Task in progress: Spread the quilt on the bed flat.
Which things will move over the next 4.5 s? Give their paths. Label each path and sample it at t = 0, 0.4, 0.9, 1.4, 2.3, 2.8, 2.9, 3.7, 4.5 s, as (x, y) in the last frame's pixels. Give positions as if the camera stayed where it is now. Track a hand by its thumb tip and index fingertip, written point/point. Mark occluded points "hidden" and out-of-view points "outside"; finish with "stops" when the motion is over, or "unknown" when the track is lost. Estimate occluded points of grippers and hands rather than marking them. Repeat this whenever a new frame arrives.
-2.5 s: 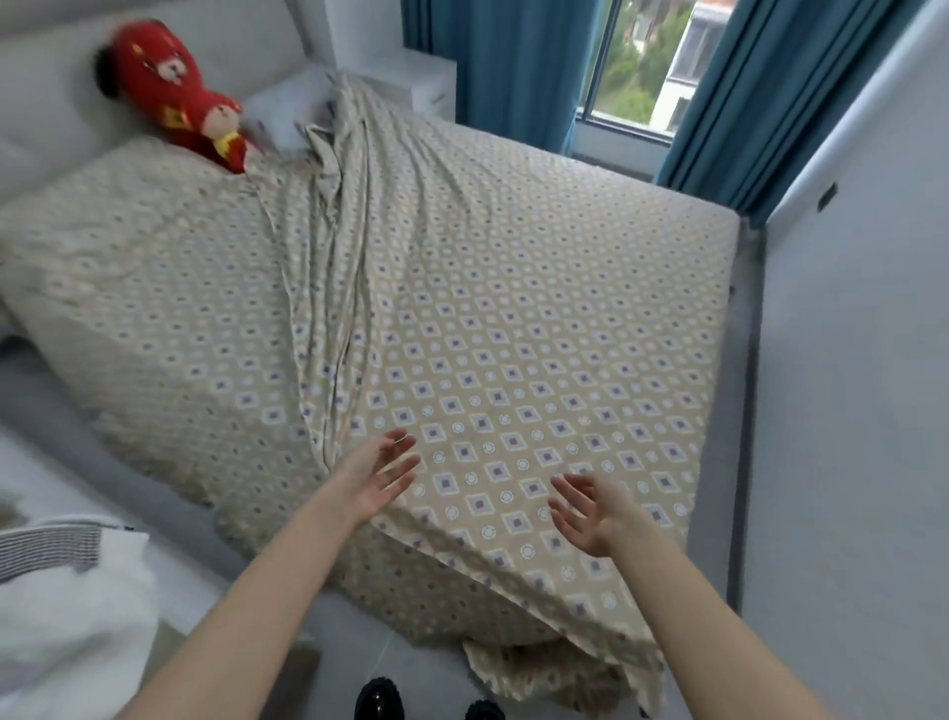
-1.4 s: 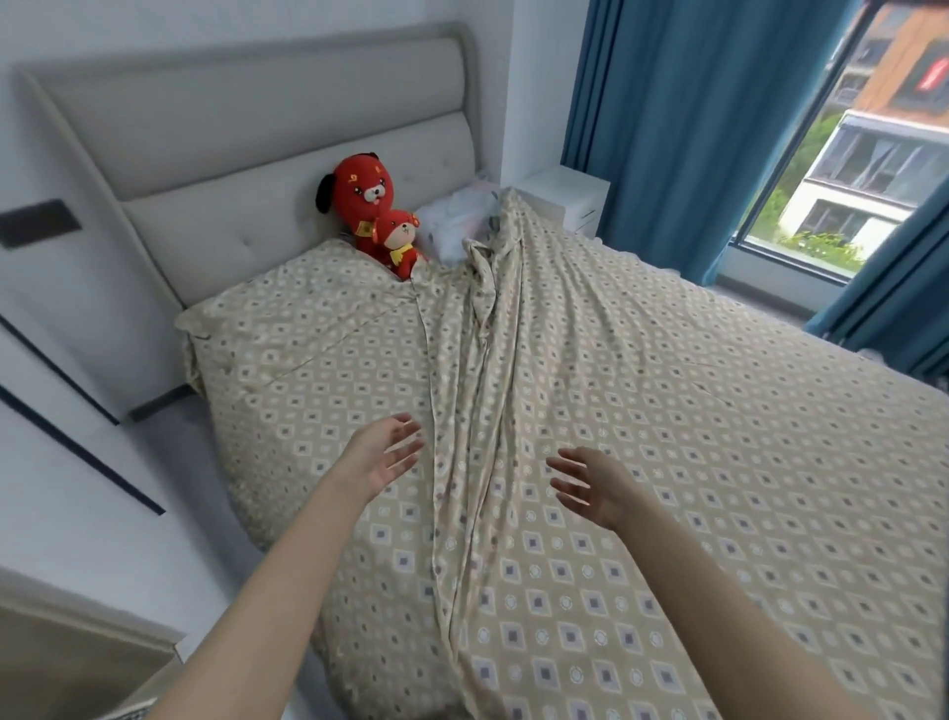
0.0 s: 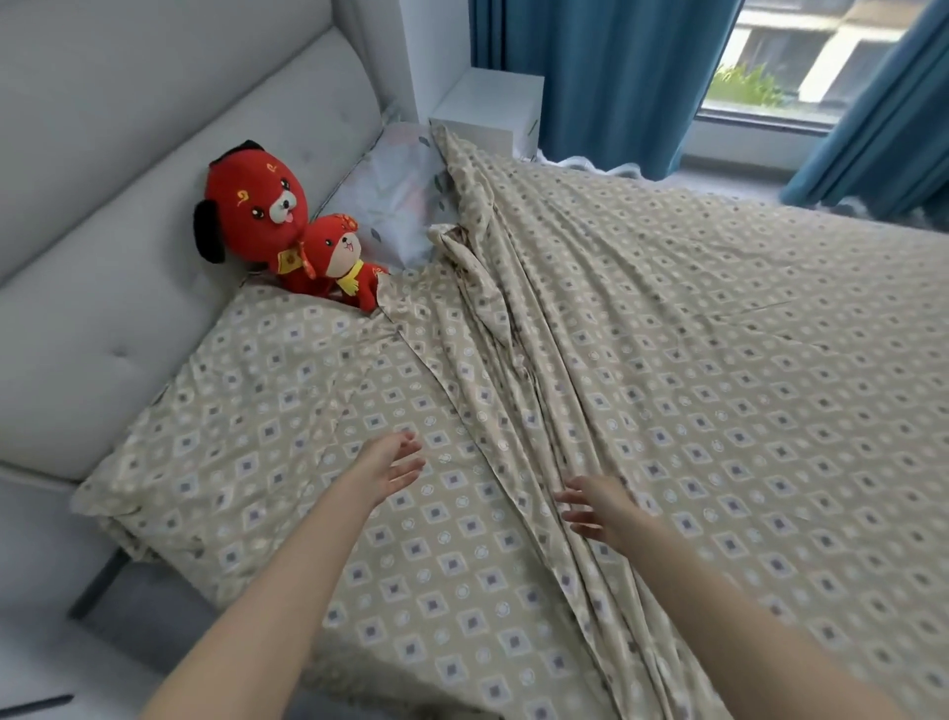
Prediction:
beige diamond-patterned quilt: (712, 386) (712, 386) (712, 386) (516, 330) (467, 322) (382, 322) (372, 334) (269, 363) (245, 430)
left hand: (410, 443)/(419, 439) (395, 427)/(405, 419) (354, 372)/(364, 365) (413, 324)/(415, 331) (341, 371)/(341, 376) (194, 337)/(210, 345) (198, 349)/(200, 351) (58, 438)/(46, 432) (58, 520)/(75, 524)
right hand: (569, 486)/(561, 489) (532, 463)/(529, 468) (424, 391)/(428, 387) (436, 393)/(437, 381) (348, 426)/(336, 427) (223, 420)/(280, 425) (246, 466)/(269, 457) (148, 544)/(146, 538) (177, 609)/(181, 612)

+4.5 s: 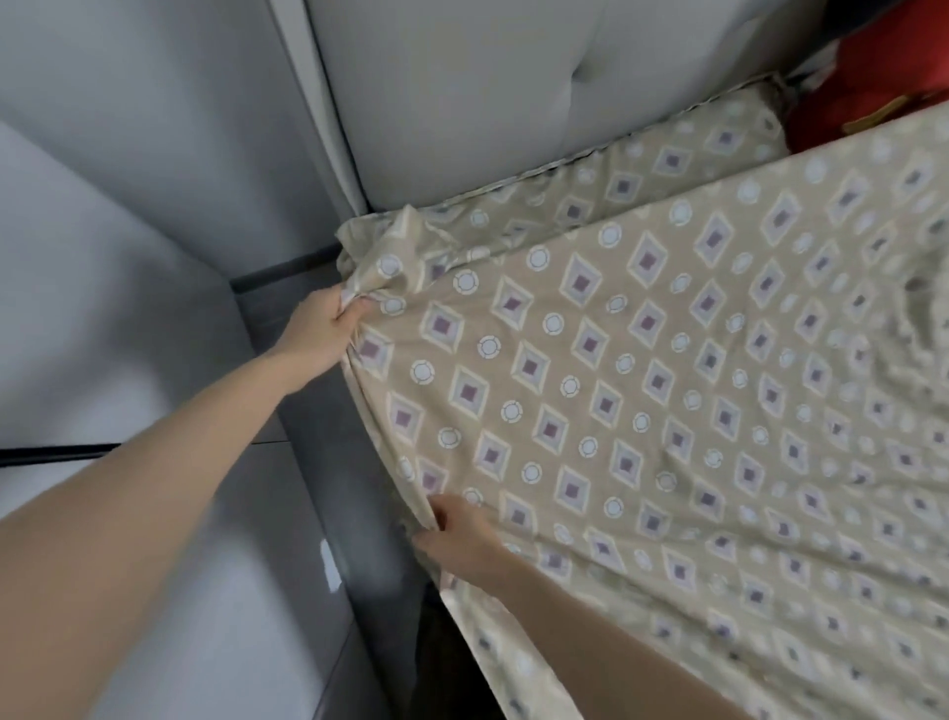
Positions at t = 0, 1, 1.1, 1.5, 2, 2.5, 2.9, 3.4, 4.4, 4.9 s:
beige diamond-patterned quilt: (712, 416) (731, 422) (774, 453) outside outside (864, 641) (822, 649) (795, 672) outside outside
left hand: (370, 293)/(379, 310) (431, 289)/(425, 266) (427, 297)/(424, 284) (476, 542)/(509, 531) outside/(548, 678) outside/(526, 647) (482, 496)/(465, 479) (464, 525)/(413, 529) (461, 616)/(462, 615) outside
right hand: (426, 538)/(424, 538) (512, 531)/(488, 529) (539, 514)/(511, 509) (683, 469)/(653, 453) (675, 567)/(666, 586) (685, 643)/(677, 635) (611, 666)/(606, 648) (564, 700)/(569, 697) outside outside

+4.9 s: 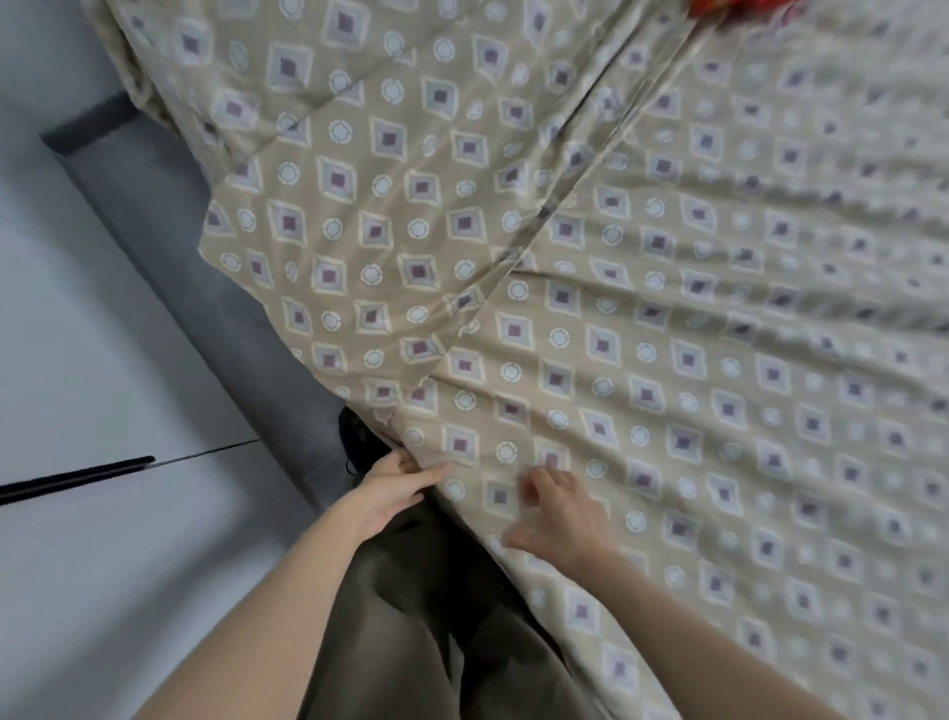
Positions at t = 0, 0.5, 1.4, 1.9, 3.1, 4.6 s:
beige diamond-patterned quilt: (667, 297) (884, 435) (851, 435) (899, 494) outside outside
left hand: (452, 467)/(440, 454) (479, 528)/(471, 530) (458, 524)/(445, 503) (455, 523)/(455, 516) (373, 380)/(368, 368) (304, 180)/(273, 164)
right hand: (504, 535)/(523, 495) (567, 575)/(561, 576) (562, 603)/(553, 590) (641, 684)/(622, 639) (668, 486)/(634, 475) (479, 294)/(480, 318)

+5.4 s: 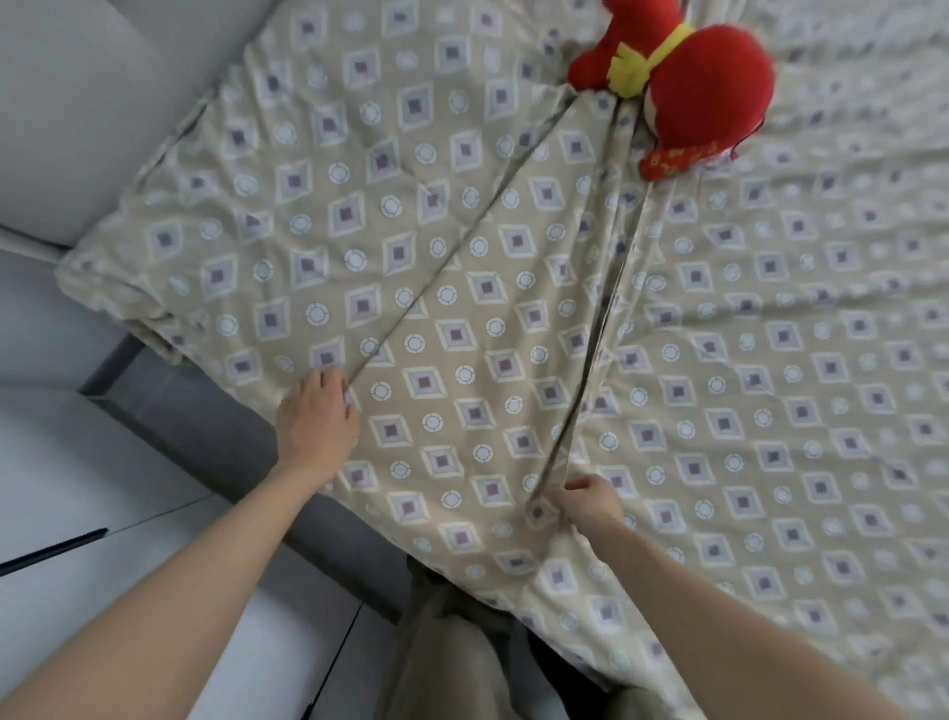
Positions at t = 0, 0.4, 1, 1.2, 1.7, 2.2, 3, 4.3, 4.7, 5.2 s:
beige diamond-patterned quilt: (727, 386) outside outside outside outside outside (808, 90) (830, 231) (829, 261) (682, 383)
small red plush toy with yellow scarf: (679, 82) (679, 82) (694, 50) outside outside outside outside stops
left hand: (348, 398)/(339, 387) (427, 188)/(438, 138) (473, 138)/(454, 66) (472, 123)/(453, 56) outside outside (559, 163)/(538, 153) (500, 194)/(482, 193) (429, 296)/(417, 300) (334, 406)/(335, 408)
right hand: (551, 487)/(559, 499) (634, 263)/(648, 276) (707, 80)/(687, 100) (703, 53)/(692, 39) outside outside (647, 183)/(648, 198) (673, 286)/(662, 316) (587, 415)/(592, 424) (523, 531)/(533, 530)

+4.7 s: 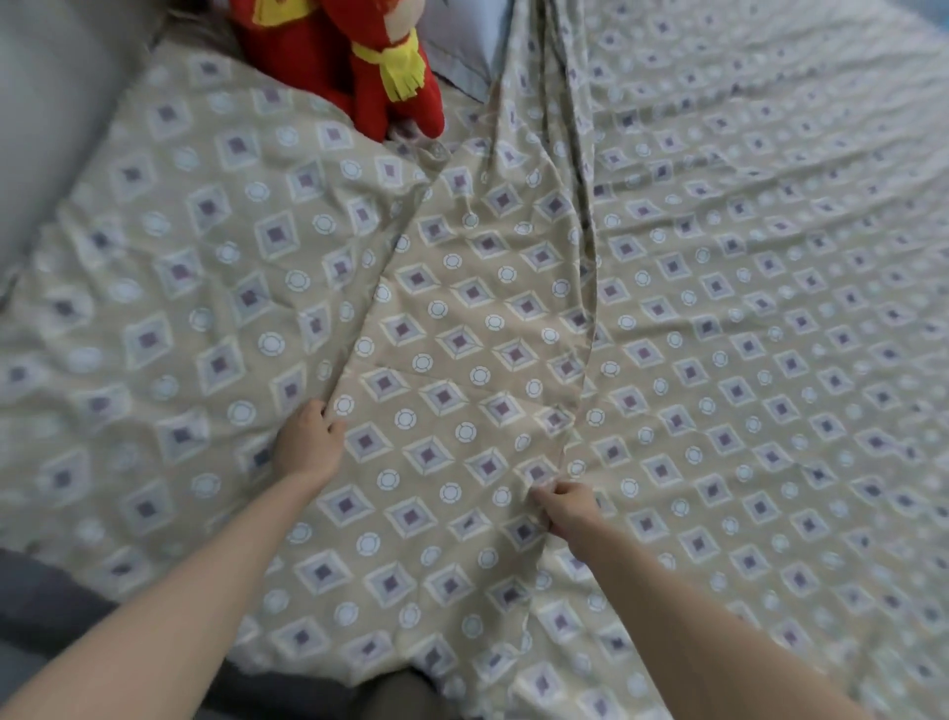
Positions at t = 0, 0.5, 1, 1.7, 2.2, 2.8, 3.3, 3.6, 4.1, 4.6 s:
beige diamond-patterned quilt: (712, 356) (610, 512) (576, 563) (698, 632) (862, 377) stops
left hand: (337, 418)/(325, 423) (248, 574)/(252, 570) (284, 588)/(247, 606) (286, 648)/(266, 631) outside/(445, 717) unknown
right hand: (531, 497)/(538, 509) (494, 652)/(504, 645) outside outside/(521, 713) (744, 681)/(710, 669) outside outside outside outside outside

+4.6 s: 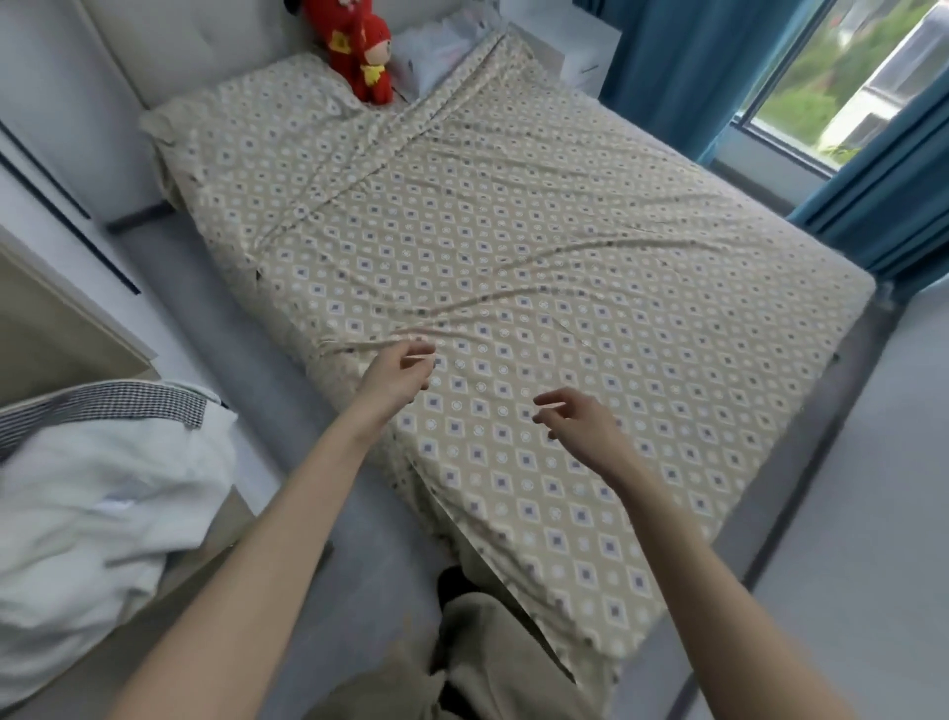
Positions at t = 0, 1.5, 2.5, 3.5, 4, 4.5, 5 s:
beige diamond-patterned quilt: (549, 290) (561, 486) (559, 559) (556, 562) (553, 575) (555, 550) (560, 532)
left hand: (428, 357)/(438, 347) (530, 583)/(526, 554) (518, 605)/(512, 613) (518, 625)/(512, 635) (516, 629)/(512, 635) (518, 627)/(509, 639) (531, 618)/(525, 617)
right hand: (544, 411)/(532, 399) (578, 586)/(581, 571) (578, 659)/(577, 663) (605, 682)/(602, 682) (640, 689)/(630, 683) (611, 696)/(603, 690) (572, 696)/(573, 673)

